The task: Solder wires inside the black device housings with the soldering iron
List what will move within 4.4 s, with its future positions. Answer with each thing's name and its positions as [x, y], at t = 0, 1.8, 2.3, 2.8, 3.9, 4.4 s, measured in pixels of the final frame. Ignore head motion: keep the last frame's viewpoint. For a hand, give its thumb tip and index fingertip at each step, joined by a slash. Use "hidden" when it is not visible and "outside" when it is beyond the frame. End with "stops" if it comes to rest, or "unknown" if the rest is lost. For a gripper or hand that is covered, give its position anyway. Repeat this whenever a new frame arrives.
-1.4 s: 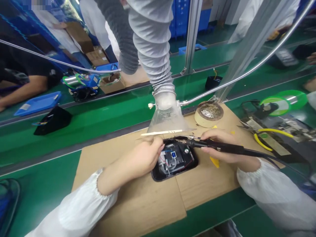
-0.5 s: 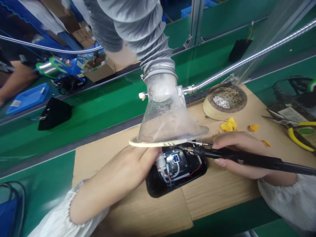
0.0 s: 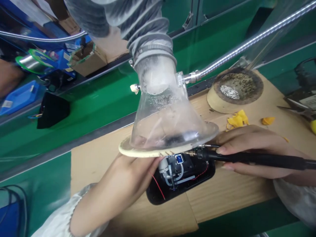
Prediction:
black soldering iron: [252, 159] [242, 161] [242, 160] hidden [243, 157] [245, 158]
right hand: [223, 164]/[216, 155] [218, 164]/[211, 159] [219, 165]/[211, 158] unknown

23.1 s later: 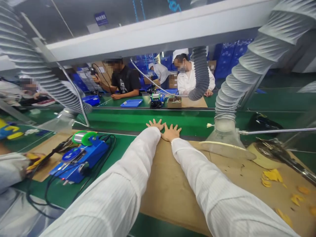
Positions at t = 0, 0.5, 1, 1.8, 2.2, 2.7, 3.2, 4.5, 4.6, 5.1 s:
right hand: [159, 133]/[167, 125] [162, 134]/[169, 130] [161, 136]/[162, 138] [161, 140]/[162, 141] [162, 139]/[163, 141] [161, 146]/[162, 144] [191, 188]/[188, 165] [197, 180]/[194, 164] [194, 176]/[191, 165] [177, 153]/[177, 149]

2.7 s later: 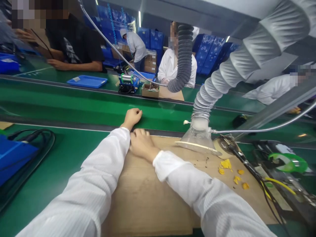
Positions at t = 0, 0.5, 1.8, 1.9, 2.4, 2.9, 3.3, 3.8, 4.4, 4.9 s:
left hand: [143, 111]/[141, 115] [145, 114]/[144, 118] [155, 115]/[155, 117] [156, 116]/[156, 118] [159, 117]/[158, 119] [157, 114]/[157, 117] stops
right hand: [130, 144]/[131, 139] [163, 187]/[161, 162] [169, 176]/[168, 159] [167, 174]/[164, 162] [150, 151]/[151, 145] [144, 174]/[148, 163] [145, 170]/[147, 172] [156, 160]/[161, 163] [165, 179]/[171, 167] [163, 179]/[170, 168]

